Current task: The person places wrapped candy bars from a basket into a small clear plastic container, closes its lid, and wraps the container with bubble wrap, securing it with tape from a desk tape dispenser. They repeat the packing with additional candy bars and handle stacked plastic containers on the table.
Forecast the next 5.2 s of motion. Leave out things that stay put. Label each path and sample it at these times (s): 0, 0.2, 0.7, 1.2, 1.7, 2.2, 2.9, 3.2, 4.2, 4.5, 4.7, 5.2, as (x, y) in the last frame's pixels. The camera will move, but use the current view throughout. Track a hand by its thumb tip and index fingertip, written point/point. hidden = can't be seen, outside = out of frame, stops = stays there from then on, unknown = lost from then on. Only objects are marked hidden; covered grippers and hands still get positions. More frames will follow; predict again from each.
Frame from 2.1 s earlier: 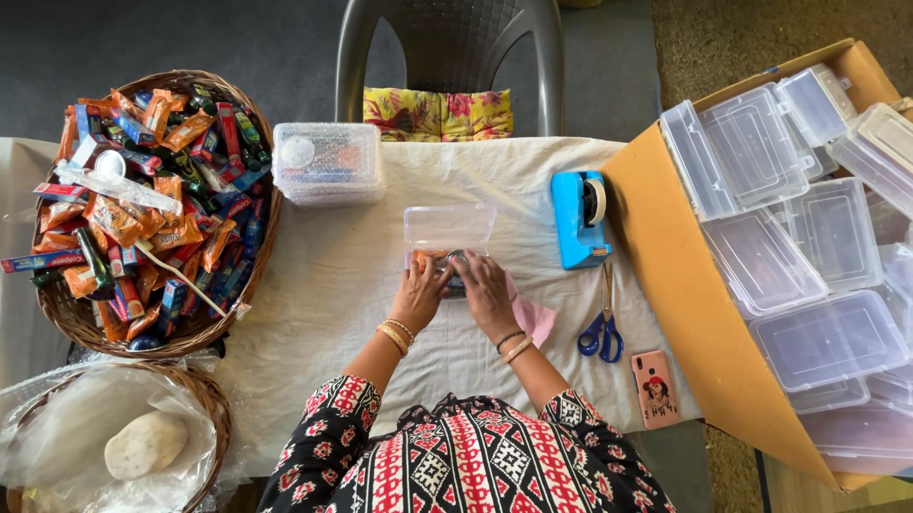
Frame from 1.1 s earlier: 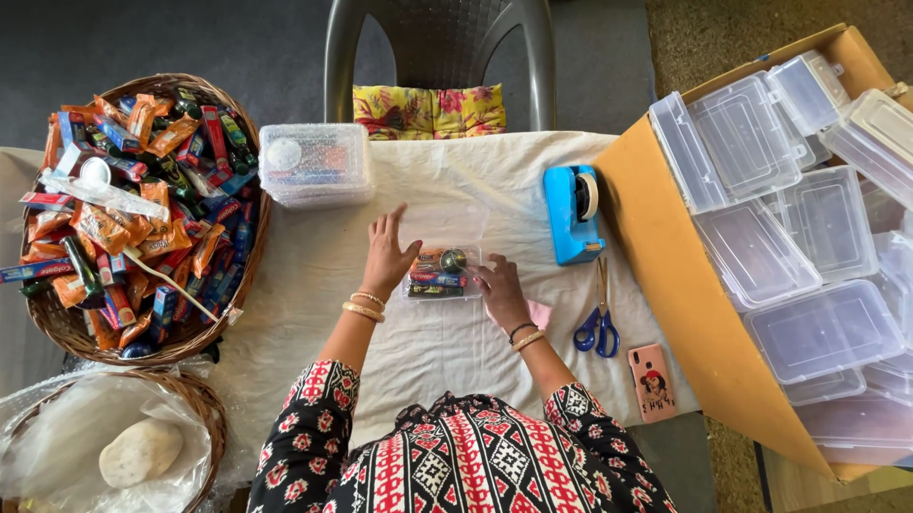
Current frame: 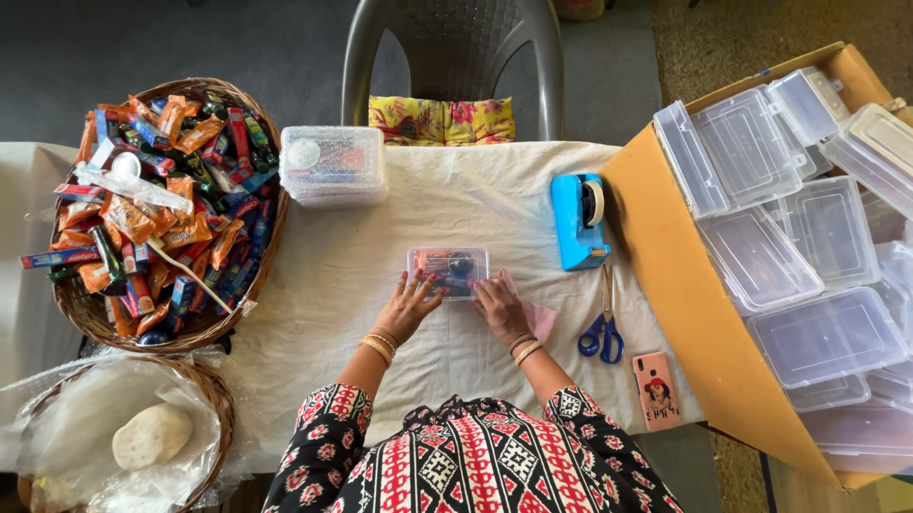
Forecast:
small clear plastic container with packets: (448, 274) (446, 275) (425, 277) (425, 277) (390, 273) (399, 278) stops
bubble wrap sheet: hidden hidden hidden hidden hidden hidden hidden hidden (186, 415) (174, 419) (163, 434) outside
small wicker basket with plastic sheets and stone: (128, 430) (128, 430) (128, 430) (128, 430) (128, 430) (128, 430) (187, 385) (234, 380) (306, 342) (271, 356) (256, 353) (121, 418)
pink cloth: (538, 316) (538, 316) (545, 315) (529, 308) (488, 324) stops
left hand: (430, 308)/(443, 288) (423, 299)/(411, 271) (448, 367)/(453, 344) outside/(363, 496) (223, 497)/(218, 480) outside outside (159, 461)/(148, 456) (169, 387)/(162, 364) (179, 385)/(177, 365) (176, 431)/(179, 420) outside/(273, 506)
right hand: (476, 301)/(475, 284) (486, 302)/(494, 279) (507, 311)/(508, 289) (525, 318)/(523, 299) (436, 286)/(435, 271) (262, 354)/(257, 338) (286, 345)/(285, 346) (341, 339)/(340, 344) (416, 326)/(413, 325) (395, 326)/(390, 323) (385, 323)/(378, 320) (257, 370)/(246, 360)

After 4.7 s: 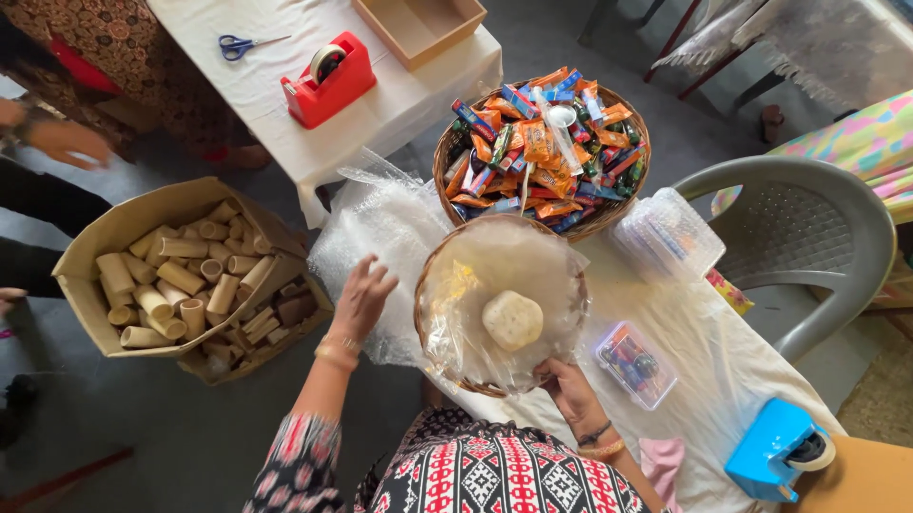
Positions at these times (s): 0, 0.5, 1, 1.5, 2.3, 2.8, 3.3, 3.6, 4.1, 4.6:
bubble wrap sheet: (374, 278) (373, 394) (414, 391) (449, 364) (458, 382) (547, 384) (567, 399) (572, 405) (576, 415) (569, 413)
small wicker basket with plastic sheets and stone: (501, 304) (393, 250) (398, 250) (398, 250) (369, 236) (375, 256) stops
left hand: (381, 286)/(391, 281) (383, 409)/(390, 406) (432, 369)/(431, 354) (512, 360)/(507, 358) (366, 329)/(373, 313) (429, 333)/(427, 334) (559, 352)/(560, 344) (572, 346)/(573, 343) (569, 354)/(565, 346) (548, 343)/(546, 334)
right hand: (543, 363)/(539, 356) (439, 298)/(437, 283) (483, 309)/(482, 288) (493, 370)/(496, 346) (495, 386)/(494, 384) (596, 354)/(591, 348) (600, 379)/(611, 381) (587, 389)/(595, 398) (611, 407)/(608, 406) (610, 407)/(611, 400)

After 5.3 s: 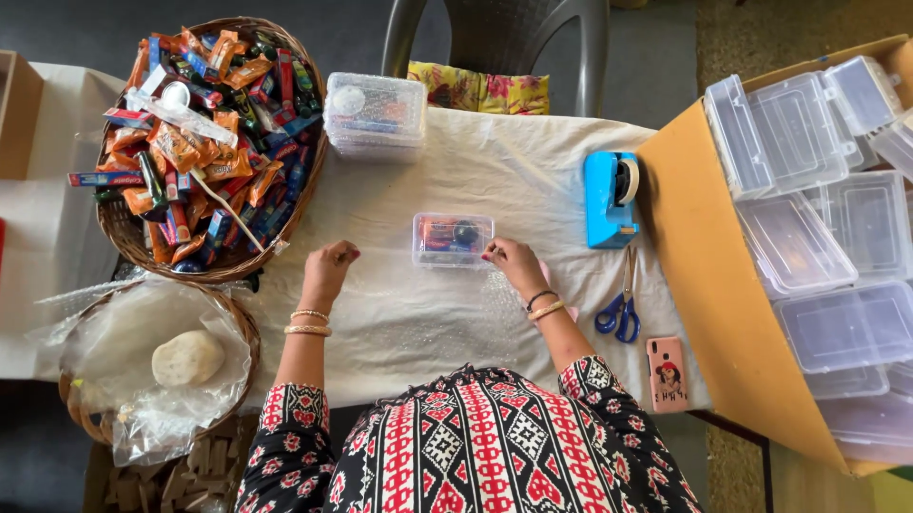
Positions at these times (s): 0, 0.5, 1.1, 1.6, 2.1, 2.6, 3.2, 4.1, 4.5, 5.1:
small clear plastic container with packets: (452, 239) (452, 239) (485, 224) (531, 233) (435, 214) (440, 249) stops
bubble wrap sheet: (428, 302) (432, 274) (436, 270) (442, 238) (434, 249) (434, 249) (434, 249) (435, 228) (432, 223) (432, 220)
left hand: (357, 253)/(354, 250) (429, 312)/(440, 280) (416, 308)/(411, 271) (420, 271)/(419, 250) (398, 298)/(412, 265) (398, 297)/(404, 269) (395, 296)/(399, 277) (396, 274)/(393, 266) (393, 243)/(385, 243) (456, 287)/(455, 246)
right hand: (485, 253)/(489, 251) (495, 231)/(507, 221) (514, 227)/(535, 219) (564, 251)/(575, 238) (454, 234)/(454, 206) (461, 284)/(452, 257) (459, 279)/(448, 254) (472, 275)/(477, 269) (474, 245)/(479, 241) (474, 245)/(482, 237)

